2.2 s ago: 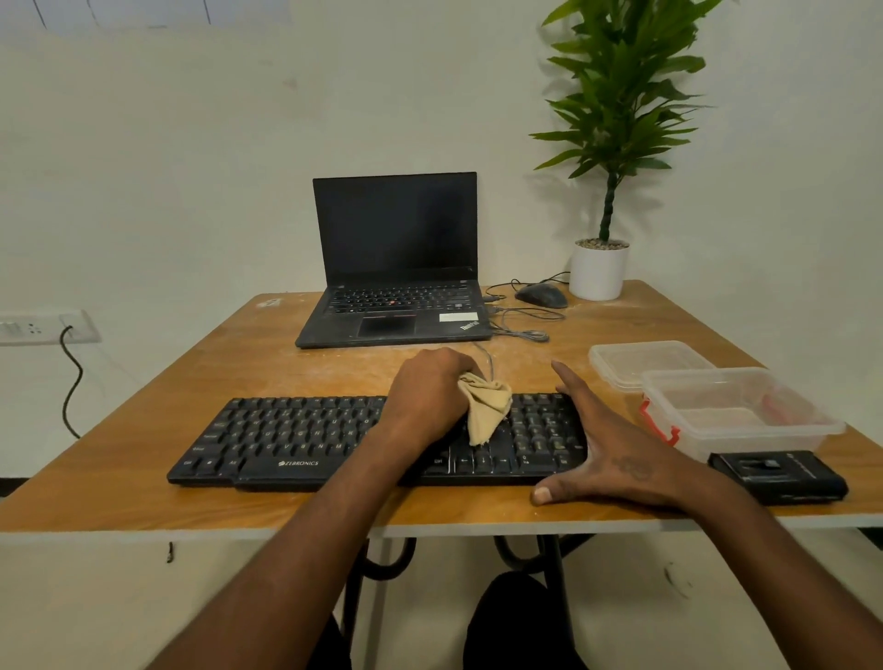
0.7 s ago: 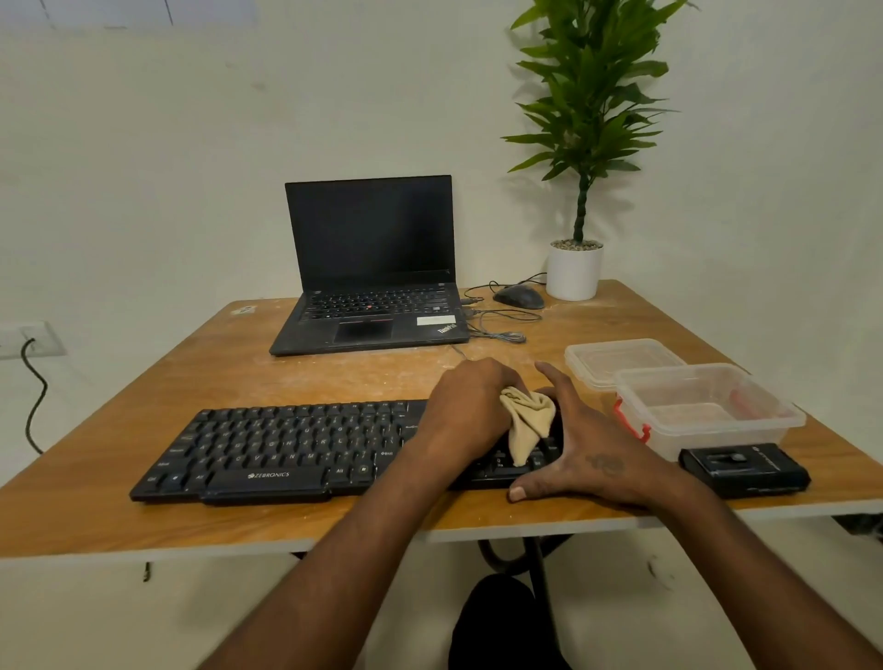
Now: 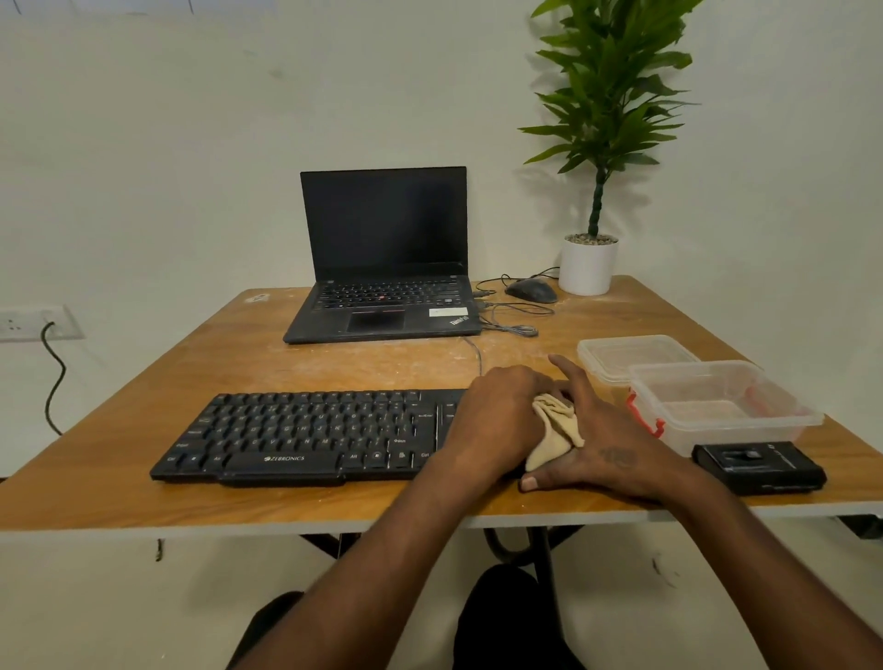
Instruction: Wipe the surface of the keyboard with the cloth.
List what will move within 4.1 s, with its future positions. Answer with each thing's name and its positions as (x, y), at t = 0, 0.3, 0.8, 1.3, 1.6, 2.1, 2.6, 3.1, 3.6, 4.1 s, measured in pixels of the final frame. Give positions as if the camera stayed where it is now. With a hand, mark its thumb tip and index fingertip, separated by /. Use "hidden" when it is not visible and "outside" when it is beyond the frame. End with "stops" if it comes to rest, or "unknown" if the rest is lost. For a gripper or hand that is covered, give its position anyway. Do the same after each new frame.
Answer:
beige cloth: (553, 428) (503, 434) (541, 439) (510, 450) (533, 453) (501, 457) (512, 455) (557, 448) (501, 433) (491, 411)
left hand: (532, 411)/(566, 399) (478, 410)/(506, 401) (511, 420)/(544, 405) (483, 434)/(514, 418) (515, 435)/(542, 419) (478, 438)/(508, 428) (483, 435)/(520, 425) (534, 429)/(564, 414) (475, 409)/(502, 399) (474, 417)/(447, 346)
right hand: (524, 491)/(546, 349) (524, 491)/(547, 350) (521, 493)/(542, 352) (528, 493)/(541, 354) (535, 497)/(538, 360) (536, 493)/(543, 361) (537, 497)/(541, 363) (539, 496)/(541, 365) (533, 492)/(541, 357) (500, 424)/(476, 391)

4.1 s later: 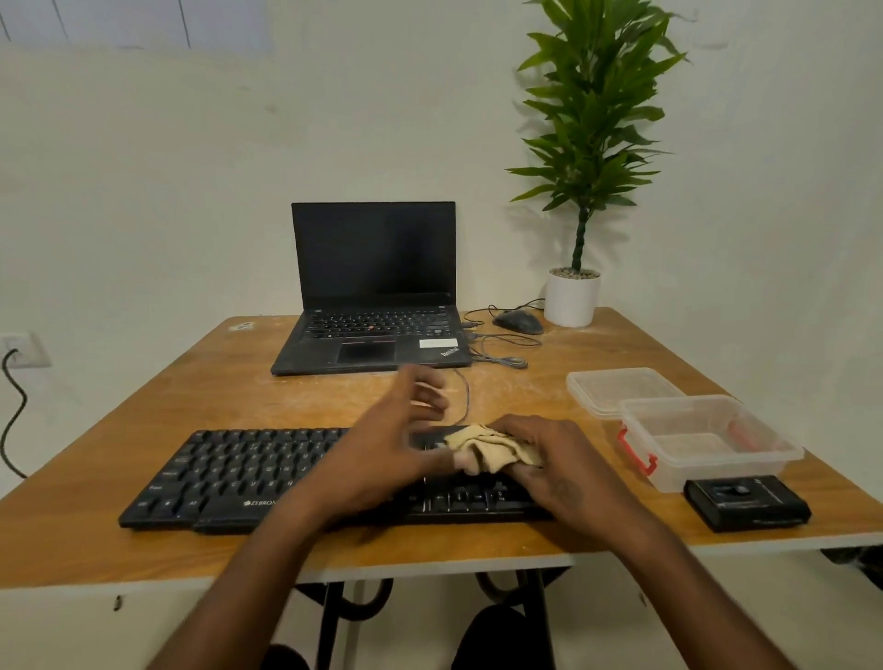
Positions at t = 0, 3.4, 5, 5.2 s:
beige cloth: (490, 448) (555, 438) (558, 482) (511, 498)
right hand: (498, 461)/(475, 428) (580, 447)/(552, 419) (588, 489)/(560, 443) (537, 510)/(506, 463)

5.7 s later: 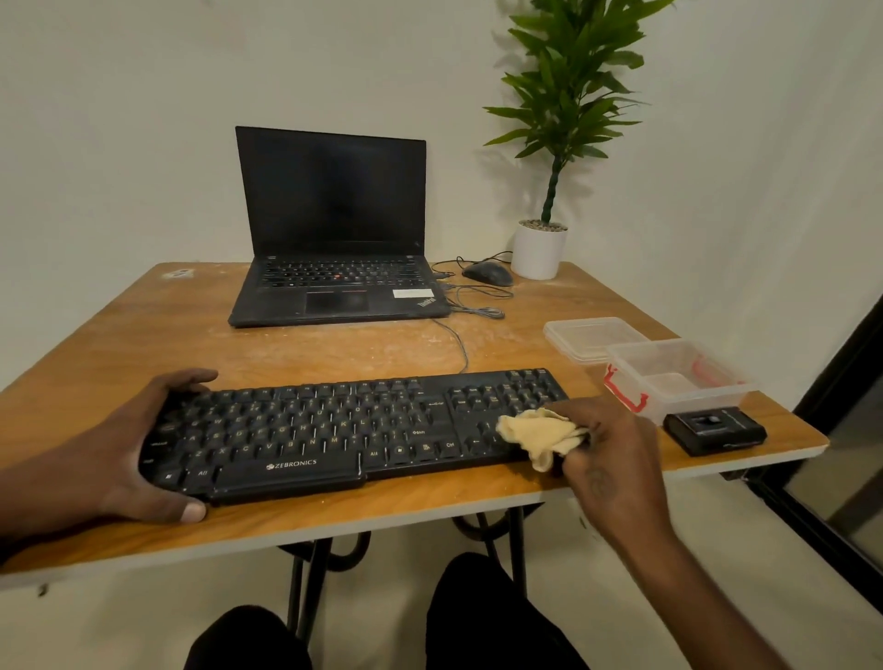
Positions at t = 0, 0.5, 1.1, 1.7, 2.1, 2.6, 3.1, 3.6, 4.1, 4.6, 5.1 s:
beige cloth: (541, 435) (565, 428) (566, 426) (505, 410) (462, 414) (538, 423) (473, 409) (474, 378) (456, 369) (441, 363) (423, 365)
left hand: (174, 534)/(218, 375) (175, 533)/(215, 376) (174, 535)/(215, 379) (172, 537)/(216, 379) (174, 537)/(217, 378) (177, 532)/(215, 376) (173, 539)/(219, 378) (185, 533)/(220, 373) (185, 534)/(216, 373) (189, 529)/(214, 370) (193, 523)/(212, 368)
right hand: (568, 448)/(543, 401) (594, 451)/(564, 393) (593, 448)/(563, 393) (534, 425)/(503, 375) (501, 424)/(461, 385) (578, 442)/(546, 392) (507, 424)/(462, 396) (506, 388)/(473, 363) (480, 379)/(448, 358) (469, 374)/(434, 352) (442, 370)/(416, 349)

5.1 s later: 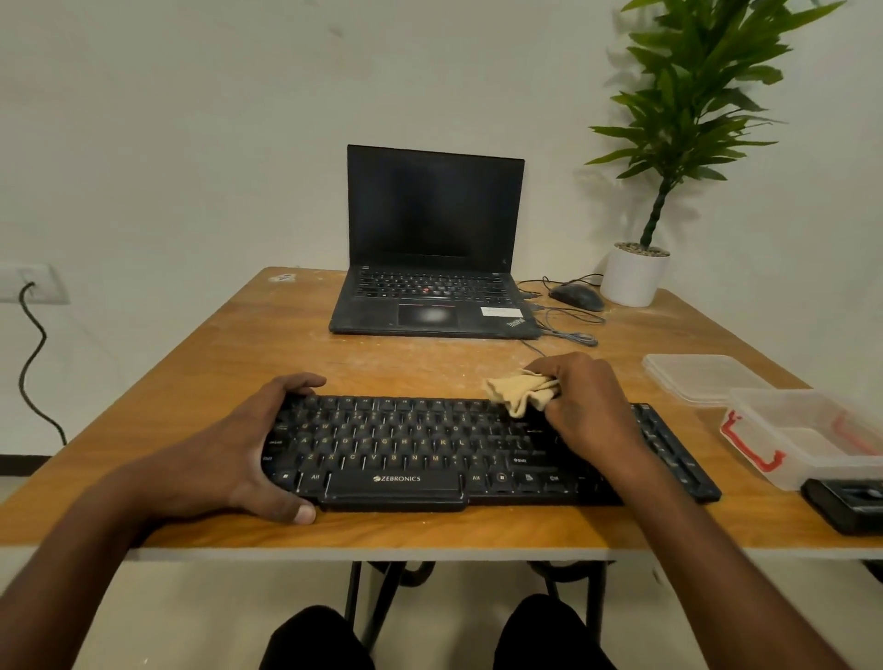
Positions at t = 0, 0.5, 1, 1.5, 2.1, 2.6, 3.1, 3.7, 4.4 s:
beige cloth: (523, 391) (459, 405) (469, 416) (542, 425) (542, 442) (470, 466) (447, 475) (481, 493) (376, 506)
right hand: (543, 398)/(517, 373) (477, 405)/(452, 384) (503, 419)/(464, 395) (576, 436)/(531, 404) (571, 451)/(522, 415) (496, 462)/(457, 427) (481, 474)/(439, 433) (522, 513)/(468, 457) (413, 507)/(365, 467)

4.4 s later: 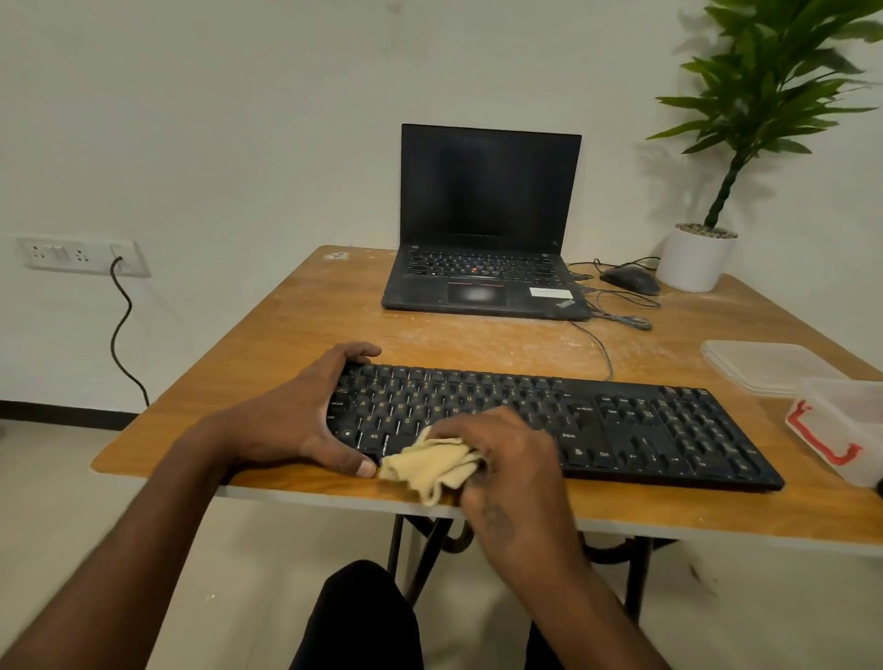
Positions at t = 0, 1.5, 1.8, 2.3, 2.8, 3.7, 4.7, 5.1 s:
beige cloth: (430, 466) (459, 416) (393, 414) (437, 393) (472, 370) (343, 371) (390, 413) (357, 435)
left hand: (367, 474)/(385, 350) (344, 461)/(364, 344) (345, 461)/(365, 345) (343, 462)/(365, 344) (343, 462)/(364, 344) (349, 463)/(359, 338) (345, 460)/(359, 342) (342, 465)/(360, 348)
right hand: (464, 470)/(422, 429) (489, 418)/(454, 379) (430, 411)/(385, 380) (464, 390)/(431, 366) (499, 372)/(469, 347) (363, 371)/(327, 353) (422, 409)/(377, 381) (367, 426)/(333, 403)

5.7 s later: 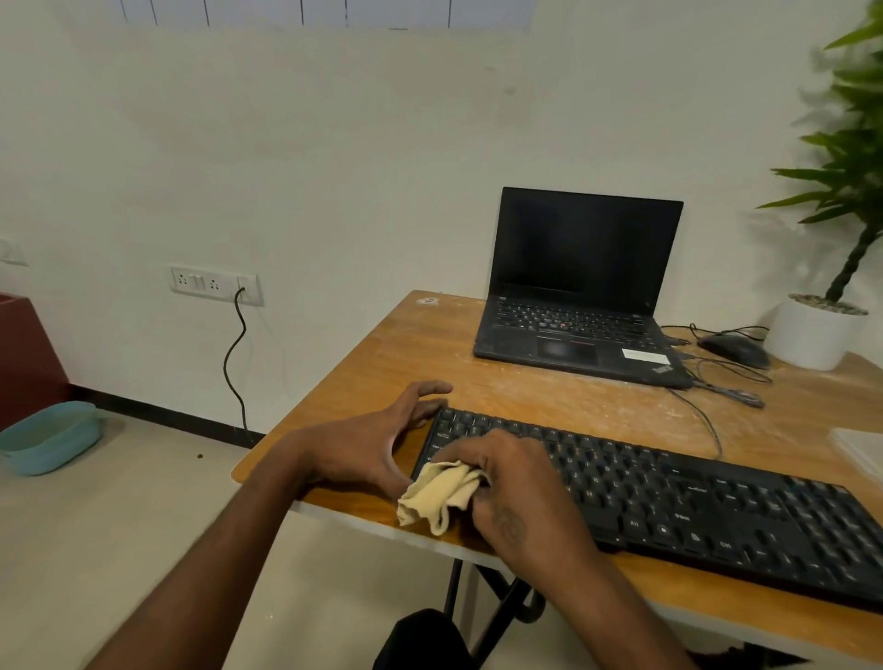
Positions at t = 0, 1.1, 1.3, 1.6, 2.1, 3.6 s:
beige cloth: (439, 495) (440, 417) (447, 397) (443, 483) (461, 396) (484, 408)
left hand: (427, 511)/(457, 386) (425, 507)/(447, 391) (425, 502)/(433, 381) (429, 508)/(448, 382) (432, 508)/(445, 380) (449, 508)/(475, 385)
right hand: (456, 480)/(420, 457) (465, 431)/(438, 419) (474, 413)/(456, 416) (440, 486)/(428, 476) (486, 413)/(473, 414) (511, 422)/(491, 414)

